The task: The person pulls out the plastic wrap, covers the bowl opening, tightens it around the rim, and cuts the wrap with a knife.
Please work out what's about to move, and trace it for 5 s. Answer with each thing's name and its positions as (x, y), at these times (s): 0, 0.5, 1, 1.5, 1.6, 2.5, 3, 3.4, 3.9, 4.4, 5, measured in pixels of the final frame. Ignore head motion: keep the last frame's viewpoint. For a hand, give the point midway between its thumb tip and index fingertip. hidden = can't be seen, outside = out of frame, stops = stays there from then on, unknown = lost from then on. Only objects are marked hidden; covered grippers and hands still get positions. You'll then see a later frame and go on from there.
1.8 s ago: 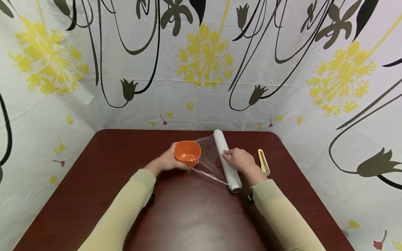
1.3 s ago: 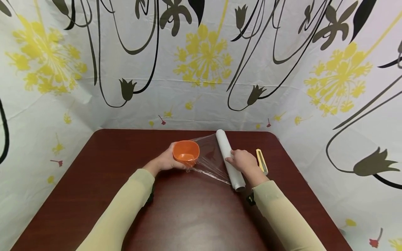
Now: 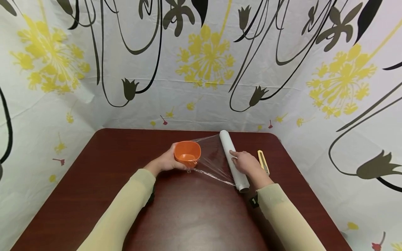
left hand: (189, 155) (189, 155) (189, 155) (189, 155) (189, 155) (181, 157) (178, 153) (177, 153) (183, 151) (186, 153) (189, 156)
right hand: (234, 155) (236, 156) (239, 156) (240, 156) (240, 155) (244, 154) (246, 155) (251, 155) (267, 156) (267, 165) (266, 165)

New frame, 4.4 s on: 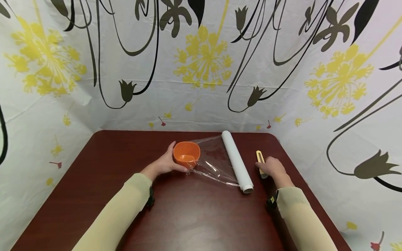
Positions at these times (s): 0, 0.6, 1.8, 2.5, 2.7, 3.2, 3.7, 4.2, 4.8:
yellow utility knife: (262, 164) (261, 161) (262, 139) (264, 138) (265, 138) (268, 139) (268, 140) (266, 141) (262, 137)
left hand: (184, 154) (187, 157) (187, 158) (187, 158) (187, 158) (187, 158) (188, 157) (183, 155) (193, 133)
right hand: (265, 165) (264, 165) (264, 139) (267, 140) (268, 140) (270, 140) (270, 141) (267, 141) (261, 137)

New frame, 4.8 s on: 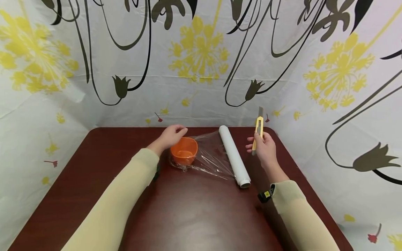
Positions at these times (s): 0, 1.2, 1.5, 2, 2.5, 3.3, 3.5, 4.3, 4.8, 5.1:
yellow utility knife: (258, 132) (232, 133) (230, 136) (227, 136) (224, 138) (221, 138) (219, 138) stops
left hand: (190, 129) (213, 134) (215, 135) (213, 134) stops
right hand: (258, 132) (234, 136) (232, 138) (230, 137) (228, 138) (225, 138) (223, 139) (223, 141) stops

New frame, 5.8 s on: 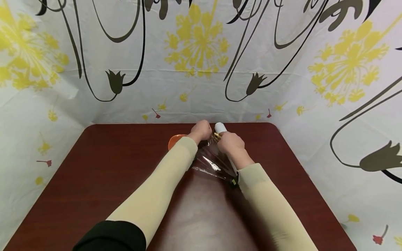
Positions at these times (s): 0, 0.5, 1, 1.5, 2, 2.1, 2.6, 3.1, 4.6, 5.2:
yellow utility knife: (218, 136) (218, 135) (217, 136) (218, 136) (218, 138) (219, 139) (222, 143) (223, 146) (235, 164) (241, 174)
right hand: (224, 139) (225, 139) (223, 139) (227, 141) (225, 139) (226, 139) (229, 142) (230, 145) (240, 164) (248, 177)

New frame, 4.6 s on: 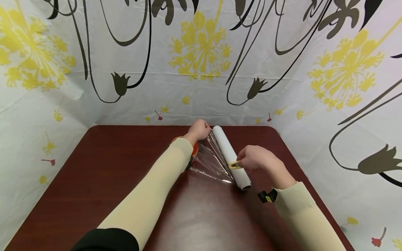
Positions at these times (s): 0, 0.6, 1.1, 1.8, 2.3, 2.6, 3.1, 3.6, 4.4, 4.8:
yellow utility knife: (237, 165) (241, 174) (244, 178) (252, 187) (251, 185) (247, 177) (234, 165) (233, 160) (233, 149) (247, 139)
left hand: (210, 129) (209, 129) (209, 128) (209, 129) (210, 124) (207, 121) (206, 117) (203, 116) (183, 113) (167, 123)
right hand: (242, 165) (250, 178) (254, 182) (260, 188) (256, 184) (254, 179) (250, 169) (248, 164) (249, 151) (257, 143)

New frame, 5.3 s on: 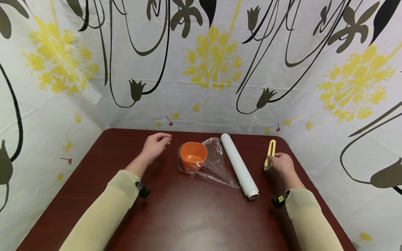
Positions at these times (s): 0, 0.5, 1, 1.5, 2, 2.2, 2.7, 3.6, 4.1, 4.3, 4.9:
clear sheet of plastic wrap: (215, 163) (215, 163) (215, 163) (215, 163) (212, 157) (211, 157) (208, 163) stops
left hand: (174, 137) (175, 142) (186, 152) (191, 155) (192, 155) (192, 156) (192, 156) (195, 159) stops
right hand: (275, 158) (274, 161) (267, 151) (244, 147) (216, 154) (214, 154) (209, 156) (205, 164) (208, 166) (212, 164) (212, 161)

